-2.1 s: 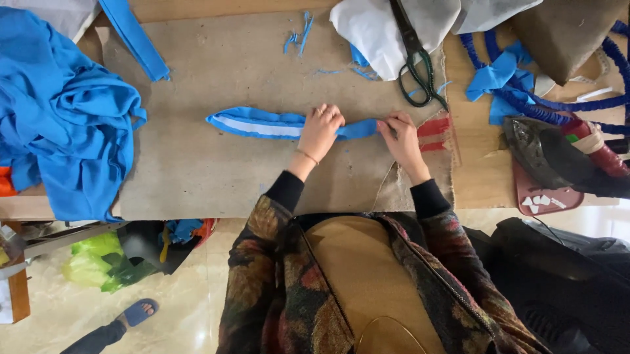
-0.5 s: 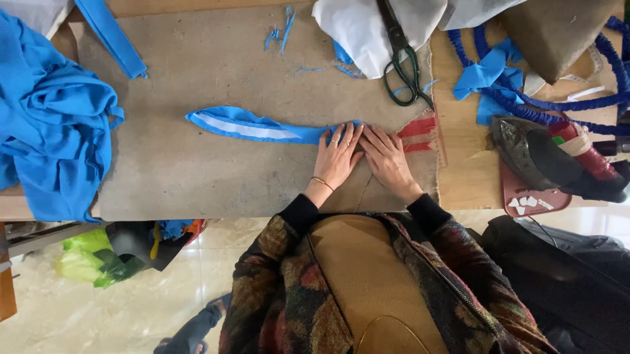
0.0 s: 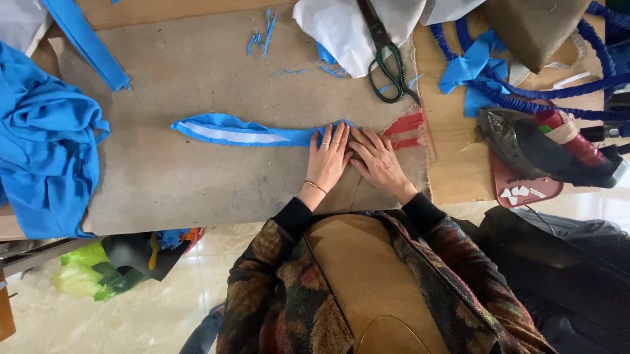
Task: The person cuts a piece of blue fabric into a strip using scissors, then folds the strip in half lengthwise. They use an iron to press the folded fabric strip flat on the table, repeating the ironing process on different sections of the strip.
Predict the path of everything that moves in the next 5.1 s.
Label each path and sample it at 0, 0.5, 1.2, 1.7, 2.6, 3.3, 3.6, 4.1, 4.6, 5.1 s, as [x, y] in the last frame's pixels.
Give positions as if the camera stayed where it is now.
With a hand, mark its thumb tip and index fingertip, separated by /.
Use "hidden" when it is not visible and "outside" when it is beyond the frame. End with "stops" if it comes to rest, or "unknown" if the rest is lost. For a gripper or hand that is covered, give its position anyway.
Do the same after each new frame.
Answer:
steam iron with red handle: [543, 148] [558, 149] [433, 154] [387, 145] [362, 142] [344, 143] [343, 145] stops
left hand: [351, 152]/[349, 127] [354, 157]/[348, 130] [355, 156]/[349, 133] [345, 153]/[339, 136] [331, 163]/[311, 139] [316, 165]/[298, 143] [274, 140]/[275, 121] [203, 143]/[184, 137] [266, 137]/[265, 120] [253, 151]/[256, 145]
right hand: [351, 160]/[350, 143] [516, 128]/[531, 110] [438, 129]/[448, 111] [377, 125]/[389, 106] [359, 133]/[365, 112] [342, 139]/[344, 118] stops

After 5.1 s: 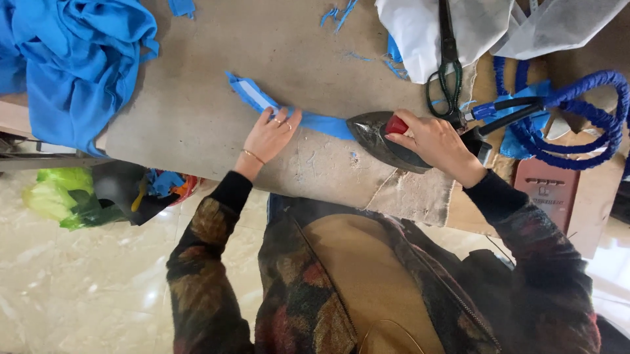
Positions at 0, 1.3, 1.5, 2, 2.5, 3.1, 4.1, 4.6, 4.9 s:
steam iron with red handle: [399, 140] [390, 137] [388, 137] [386, 137] [387, 137] [387, 138] [382, 136] stops
left hand: [293, 122]/[299, 118] [284, 115]/[281, 94] [279, 119]/[275, 104] [297, 107]/[283, 106] [294, 123]/[287, 111] [283, 101]/[285, 101] [327, 155]/[316, 119] [335, 152]/[327, 121] [332, 152]/[322, 122]
right hand: [389, 139]/[395, 119] [376, 135]/[384, 116] [381, 140]/[381, 110] [379, 141]/[378, 110] [380, 142]/[379, 110] [383, 143]/[383, 112] [380, 143]/[378, 110] stops

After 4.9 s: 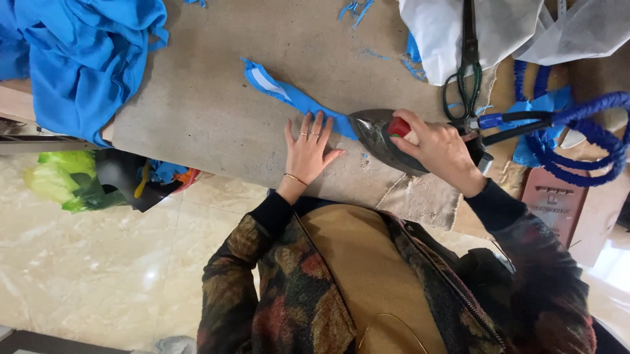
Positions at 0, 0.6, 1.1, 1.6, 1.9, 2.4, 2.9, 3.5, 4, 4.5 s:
blue fabric strip with white lining: [323, 113] [319, 115] [317, 114] [316, 113] [309, 112] [298, 104] [298, 102] [299, 98] [296, 98] [298, 103]
steam iron with red handle: [398, 141] [383, 136] [379, 136] [375, 131] [362, 128] [354, 128] stops
left hand: [344, 150]/[335, 120] [319, 135]/[306, 111] [322, 142]/[315, 112] [319, 140]/[311, 113] [313, 133]/[300, 108] [265, 93]/[270, 71] [269, 101]/[262, 90] [258, 79]/[254, 68] [269, 80]/[264, 61] [254, 73]/[254, 77]
right hand: [395, 141]/[397, 114] [377, 137]/[376, 111] [377, 139]/[375, 111] [372, 133]/[374, 104] [358, 127]/[359, 102] [350, 126]/[352, 101] [349, 123]/[353, 99] [349, 125]/[352, 100] stops

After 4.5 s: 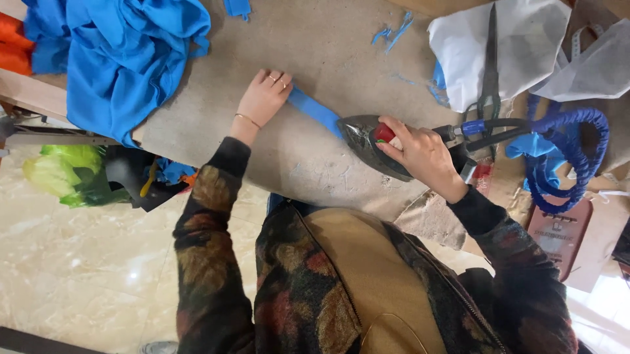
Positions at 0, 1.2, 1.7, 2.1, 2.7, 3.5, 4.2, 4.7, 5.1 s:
blue fabric strip with white lining: [325, 116] [325, 118] [313, 114] [314, 113] [309, 108] [308, 112] stops
steam iron with red handle: [385, 145] [384, 144] [373, 139] [381, 146] [369, 134] [373, 138] [358, 133] [376, 148] [381, 158]
left hand: [286, 85]/[286, 88] [329, 147]/[327, 118] [323, 142]/[318, 116] [323, 138]/[318, 108] [324, 145]/[319, 114] [314, 144]/[310, 119] [240, 90]/[229, 75] [248, 132]/[233, 120] [260, 145]/[250, 134]
right hand: [383, 145]/[384, 122] [381, 148]/[385, 121] [371, 138]/[372, 114] [382, 148]/[381, 123] [367, 134]/[368, 109] [373, 138]/[373, 114] [352, 128]/[351, 105] [372, 149]/[371, 127] [375, 161]/[374, 137]

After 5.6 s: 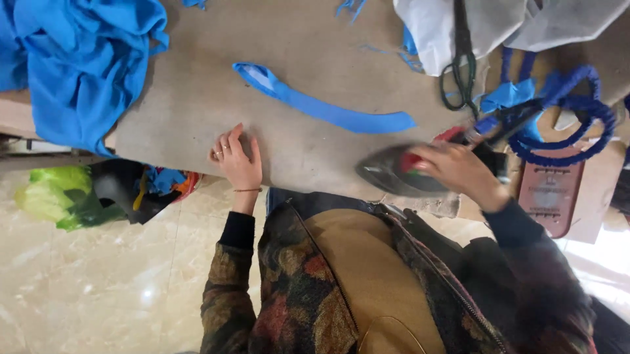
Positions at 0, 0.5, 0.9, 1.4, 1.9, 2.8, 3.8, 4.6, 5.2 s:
blue fabric strip with white lining: [320, 110] [323, 110] [318, 109] [318, 109] [322, 111] [381, 128] stops
steam iron with red handle: [413, 168] [554, 190] [558, 190] [550, 192] stops
left hand: [256, 137]/[243, 127] [330, 150]/[325, 123] [270, 118]/[259, 100] [242, 103]/[229, 87] [237, 70]/[221, 59] [306, 84]/[305, 80] [316, 107]/[321, 86] [330, 122]/[325, 91] [331, 123]/[332, 95]
right hand: [419, 167]/[413, 152] [574, 173]/[575, 170] [576, 177]/[574, 171] [584, 184]/[582, 197] [408, 120]/[413, 106] [447, 140]/[460, 130] [311, 126]/[319, 97] [320, 138]/[327, 102] [323, 145]/[332, 112]

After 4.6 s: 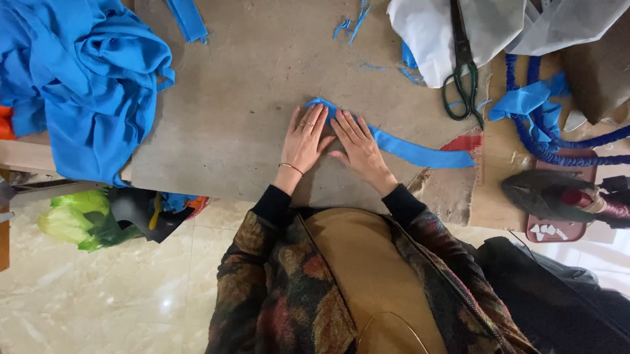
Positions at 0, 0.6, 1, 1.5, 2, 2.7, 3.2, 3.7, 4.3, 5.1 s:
large green-handled scissors: [464, 59] [464, 59] [464, 59] [464, 59] [467, 58] [483, 38] stops
left hand: [335, 136]/[328, 108] [336, 138]/[335, 111] [346, 147]/[346, 116] [343, 150]/[347, 121] [345, 149]/[347, 120] [349, 147]/[344, 120] [363, 157]/[361, 123] [363, 157]/[364, 127] [362, 156]/[363, 127] [372, 158]/[373, 127]
right hand: [326, 154]/[331, 119] [329, 161]/[336, 129] [346, 175]/[351, 141] [432, 155]/[445, 147] [459, 109]/[474, 96] [392, 132]/[392, 114] [382, 164]/[380, 144] [440, 139]/[455, 137] [364, 168]/[367, 132] [385, 181]/[388, 149]

